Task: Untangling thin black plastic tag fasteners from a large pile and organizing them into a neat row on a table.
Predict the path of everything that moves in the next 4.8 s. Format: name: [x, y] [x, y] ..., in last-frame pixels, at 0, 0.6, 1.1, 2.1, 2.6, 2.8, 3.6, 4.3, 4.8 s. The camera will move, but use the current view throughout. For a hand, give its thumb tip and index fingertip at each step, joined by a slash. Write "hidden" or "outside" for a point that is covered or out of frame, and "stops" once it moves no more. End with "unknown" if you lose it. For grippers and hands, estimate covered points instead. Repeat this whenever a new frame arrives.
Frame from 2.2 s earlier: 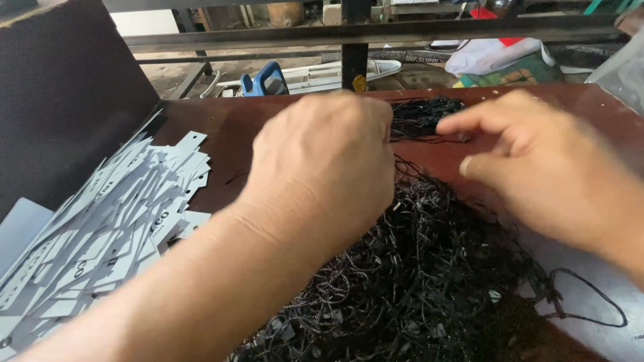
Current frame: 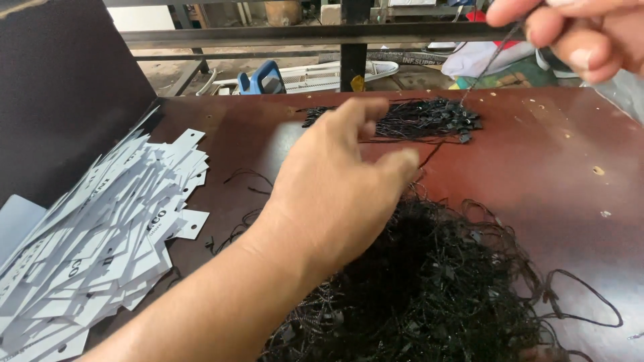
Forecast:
black tag fastener: [473, 85] [448, 112] [442, 78] [387, 150] [391, 136] [384, 138] hidden hidden hidden
black tag fastener: hidden hidden hidden hidden hidden hidden [395, 180] [391, 180] [422, 161]
left hand: [410, 154]/[385, 109] [395, 97]/[392, 138] [316, 96]/[304, 120] [313, 139]/[317, 150] [315, 130]/[316, 135] [307, 124]/[309, 125] [355, 189]/[354, 197] [357, 191]/[354, 196] [460, 121]/[440, 107]
right hand: outside/[504, 13] [522, 64]/[513, 76] [561, 67]/[559, 47] [453, 153]/[449, 152] [460, 143]/[451, 137] [457, 150]/[443, 144] [418, 184]/[422, 191] [405, 167]/[403, 176] [430, 105]/[439, 94]

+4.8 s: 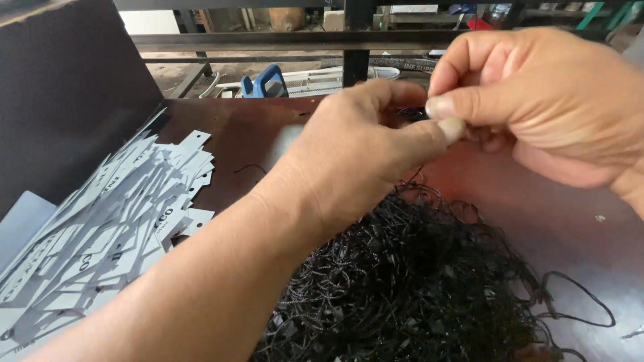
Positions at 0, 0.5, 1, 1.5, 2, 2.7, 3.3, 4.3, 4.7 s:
black tag fastener: [423, 161] [504, 123] [400, 155] [395, 149] [397, 148] [399, 143] [391, 142] [390, 140] hidden
black tag fastener: hidden hidden hidden hidden hidden hidden hidden [417, 179] [448, 149]
left hand: [459, 121]/[440, 109] [559, 36]/[544, 53] [310, 158]/[310, 175] [311, 147]/[326, 150] [320, 145]/[326, 153] [321, 133]/[322, 121] [257, 128]/[274, 119] [356, 190]/[344, 184] [462, 153]/[457, 144]
right hand: [431, 108]/[439, 97] [519, 22]/[531, 25] [483, 153]/[483, 153] [464, 149]/[459, 154] [469, 144]/[456, 146] [476, 137]/[474, 137] [467, 145]/[454, 145] [446, 172]/[450, 183] [448, 139]/[451, 146]

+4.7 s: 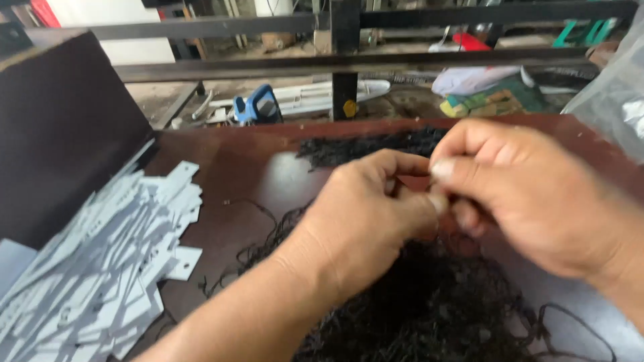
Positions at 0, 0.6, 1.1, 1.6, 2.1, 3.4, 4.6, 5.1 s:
black tag fastener: [435, 186] [450, 132] [432, 170] [434, 179] [472, 105] [472, 67] [386, 171] [388, 173]
tangled pile of black fasteners: [392, 307] [392, 307] [393, 324] [383, 321] [380, 312] [373, 296] stops
left hand: [448, 196]/[443, 182] [457, 178]/[420, 134] [416, 276]/[391, 230] [374, 169]/[350, 136] [405, 215]/[400, 228] [480, 58]/[491, 97] [302, 173]/[311, 180] [306, 174]/[311, 180]
right hand: [435, 173]/[439, 180] [526, 94]/[493, 87] [488, 133]/[467, 124] [486, 136]/[458, 130] outside [542, 135]/[533, 119] [466, 168]/[452, 172] [471, 171]/[460, 163]

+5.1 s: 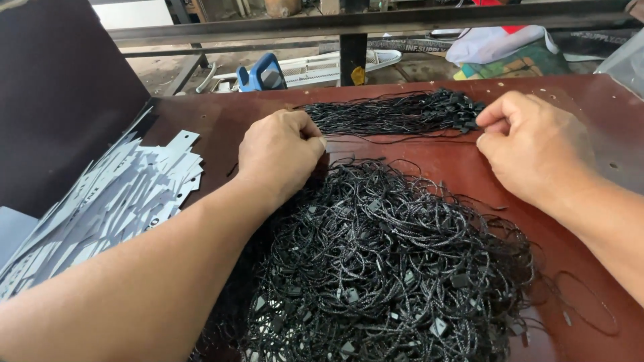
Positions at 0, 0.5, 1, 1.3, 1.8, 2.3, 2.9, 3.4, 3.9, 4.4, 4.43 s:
black tag fastener: hidden hidden hidden hidden hidden hidden [453, 190] [478, 186] [503, 124] [458, 119] [464, 133]
tangled pile of black fasteners: [382, 261] [382, 261] [382, 261] [382, 261] [382, 261] [382, 261] [382, 261] [392, 287] [385, 276] stops
left hand: [314, 141]/[320, 148] [348, 134]/[341, 140] [325, 135]/[318, 149] [321, 135]/[316, 146] [321, 134]/[317, 148] [362, 144]/[354, 170] [360, 181]/[355, 197] [477, 199]/[428, 144] [471, 177]/[450, 206] [379, 130]/[371, 148] [382, 145]/[373, 160]
right hand: [493, 137]/[481, 130] [459, 147]/[430, 141] [505, 130]/[488, 125] [474, 144]/[448, 141] [481, 138]/[457, 135] [409, 159]/[400, 167] [465, 185]/[455, 164] [477, 153]/[452, 156] [538, 37]/[534, 36] [546, 93]/[536, 88] [542, 103]/[532, 99]

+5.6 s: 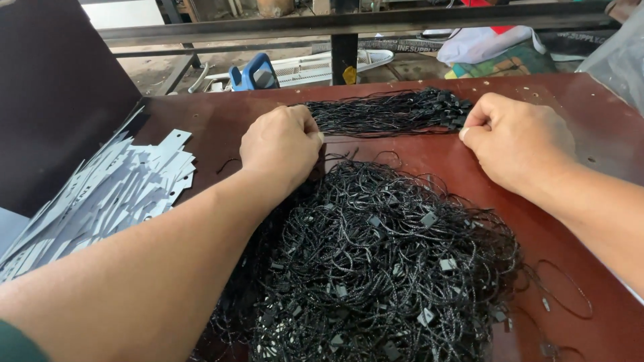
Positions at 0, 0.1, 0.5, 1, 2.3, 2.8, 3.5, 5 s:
left hand: [308, 136]/[314, 143] [306, 128]/[313, 135] [309, 162]/[311, 152] [311, 152]/[332, 147] [398, 228]/[376, 173] [395, 219]/[377, 186] [368, 193]/[371, 193] [385, 175]/[395, 161]
right hand: [470, 130]/[469, 138] [473, 126]/[469, 137] [479, 128]/[472, 136] [494, 133]/[470, 131] [460, 192]/[446, 183] [428, 166]/[431, 187] [419, 214]/[406, 208] [390, 188]/[391, 174]

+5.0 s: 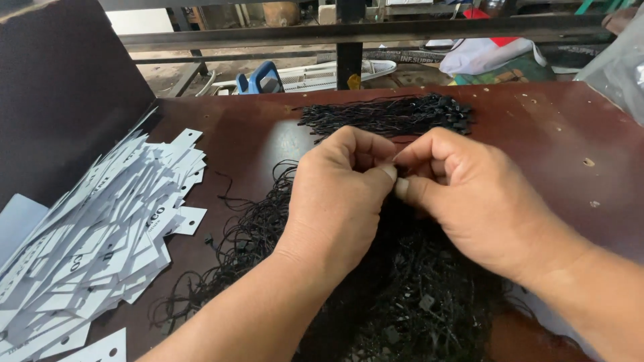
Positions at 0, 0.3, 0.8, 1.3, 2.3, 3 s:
black tag fastener: [399, 171] [405, 174] [418, 172] [439, 171] [457, 109] [393, 138]
left hand: [386, 173]/[395, 159] [387, 171]/[396, 166] [394, 173]/[401, 173] [420, 184]/[414, 192] [391, 129]/[376, 155] [314, 130]/[316, 140]
right hand: [391, 186]/[392, 173] [410, 182]/[412, 190] [434, 171]/[425, 168] [454, 154]/[443, 141] [530, 98]/[530, 94] [475, 141]/[470, 142]

